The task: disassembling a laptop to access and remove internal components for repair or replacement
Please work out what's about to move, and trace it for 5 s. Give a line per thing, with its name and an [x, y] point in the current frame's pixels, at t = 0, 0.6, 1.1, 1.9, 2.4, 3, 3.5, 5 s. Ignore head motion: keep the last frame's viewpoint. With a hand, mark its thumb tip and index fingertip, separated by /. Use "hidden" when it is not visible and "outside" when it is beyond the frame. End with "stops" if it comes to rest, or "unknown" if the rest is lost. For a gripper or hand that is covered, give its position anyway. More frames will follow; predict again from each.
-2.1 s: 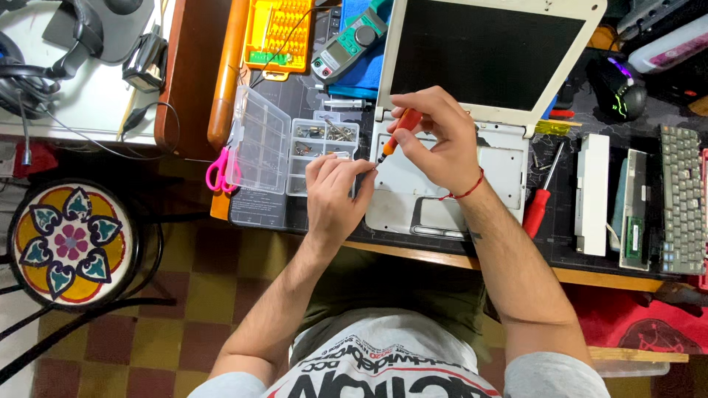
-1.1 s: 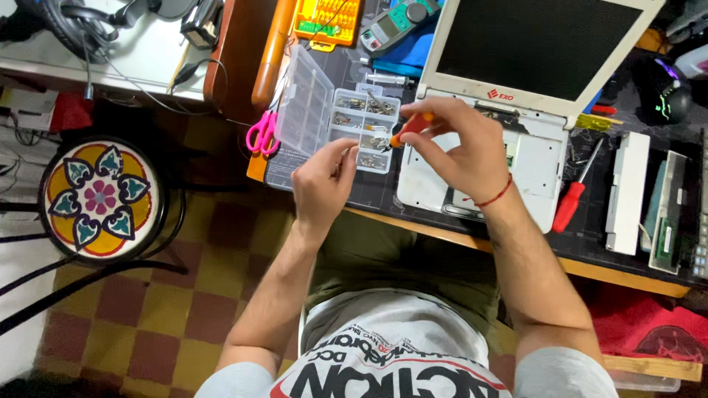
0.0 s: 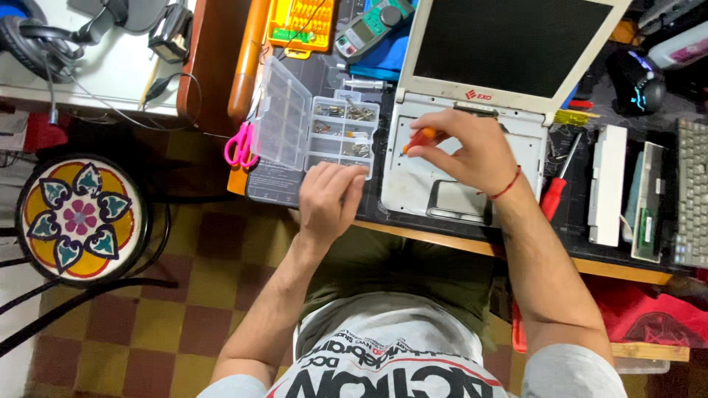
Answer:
small red-orange screwdriver: [420, 138] [417, 145] [411, 151] [411, 159] [408, 161] [411, 162] [406, 166] [415, 160]
left hand: [363, 177]/[370, 170] [395, 177]/[394, 168] [394, 178]/[395, 168] [395, 178]/[396, 170] stops
right hand: [408, 148]/[411, 124] [406, 153]/[404, 131] [402, 156]/[393, 140] [413, 158]/[394, 148] [406, 160]/[386, 149] [409, 160]/[395, 155] [397, 166]/[388, 158] [422, 156]/[399, 152]

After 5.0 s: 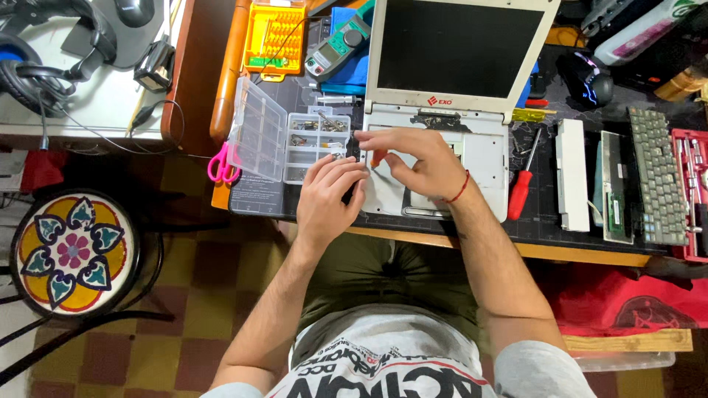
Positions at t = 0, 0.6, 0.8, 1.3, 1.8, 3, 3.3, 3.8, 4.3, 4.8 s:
right hand: [386, 153]/[362, 150] [377, 162]/[362, 155] [373, 160]/[363, 148] [374, 157]/[364, 150] [370, 163]/[360, 155] [384, 155]/[362, 151] [373, 159]/[362, 146] [373, 158]/[362, 143] [373, 157]/[358, 148] [379, 156]/[360, 137]

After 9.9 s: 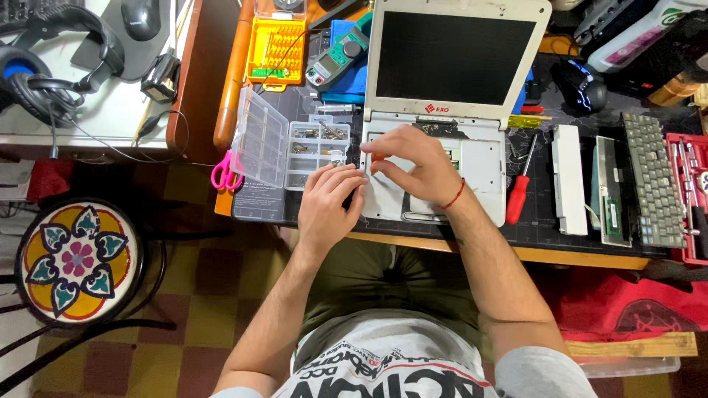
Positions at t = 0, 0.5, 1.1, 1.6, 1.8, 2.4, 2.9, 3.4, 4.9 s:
right hand: [371, 162]/[362, 151] [372, 162]/[364, 153] [379, 158]/[365, 144] [382, 157]/[362, 144] [371, 165]/[363, 152] [375, 156]/[365, 142] [380, 154]/[363, 132] [383, 158]/[362, 152] [384, 161]/[356, 148]

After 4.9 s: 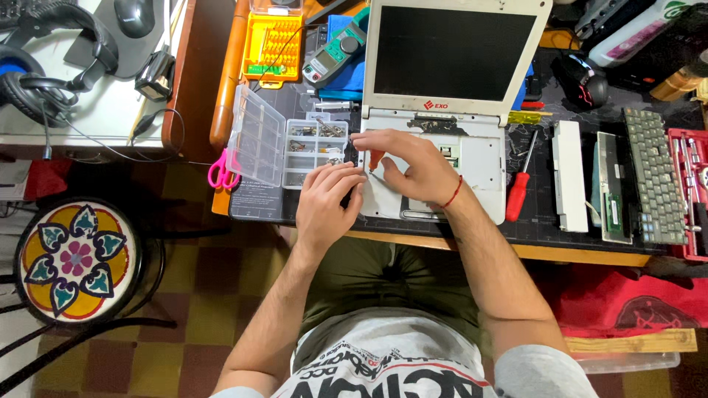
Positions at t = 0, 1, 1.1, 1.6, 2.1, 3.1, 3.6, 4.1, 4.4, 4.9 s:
small red-orange screwdriver: [375, 158] [376, 157] [375, 161] [376, 160] [379, 151] [378, 155] [377, 155] [413, 136] [456, 129] [453, 112]
left hand: [361, 183]/[364, 180] [360, 183]/[365, 180] [360, 183]/[365, 180] [360, 183]/[365, 180] [360, 183]/[365, 180] [359, 183]/[364, 180] [360, 184]/[365, 181] [361, 185]/[365, 182] [364, 185]/[368, 183] [415, 171]/[416, 167]
right hand: [383, 159]/[354, 146] [386, 155]/[357, 143] [378, 162]/[356, 152] [379, 164]/[357, 151] [383, 151]/[365, 135] [368, 160]/[363, 146] [367, 159]/[363, 144] [401, 141]/[405, 111] [447, 132]/[451, 105] [441, 117]/[451, 92]

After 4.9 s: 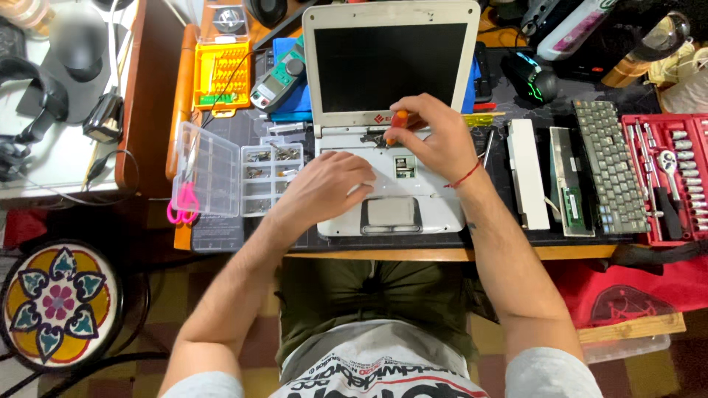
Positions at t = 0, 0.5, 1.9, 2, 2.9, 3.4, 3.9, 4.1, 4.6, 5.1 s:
small red-orange screwdriver: [397, 125] [394, 125] [389, 129] [390, 128] [382, 130] stops
left hand: [369, 186]/[372, 181] [371, 161]/[366, 161] stops
right hand: [386, 132]/[392, 106] [384, 127]/[388, 106] [379, 136]/[377, 117] [378, 134]/[378, 116] [372, 134]/[366, 112] [377, 134]/[368, 113] [374, 136]/[369, 121] [375, 136]/[372, 118] [384, 136]/[369, 120] [383, 130]/[367, 113]

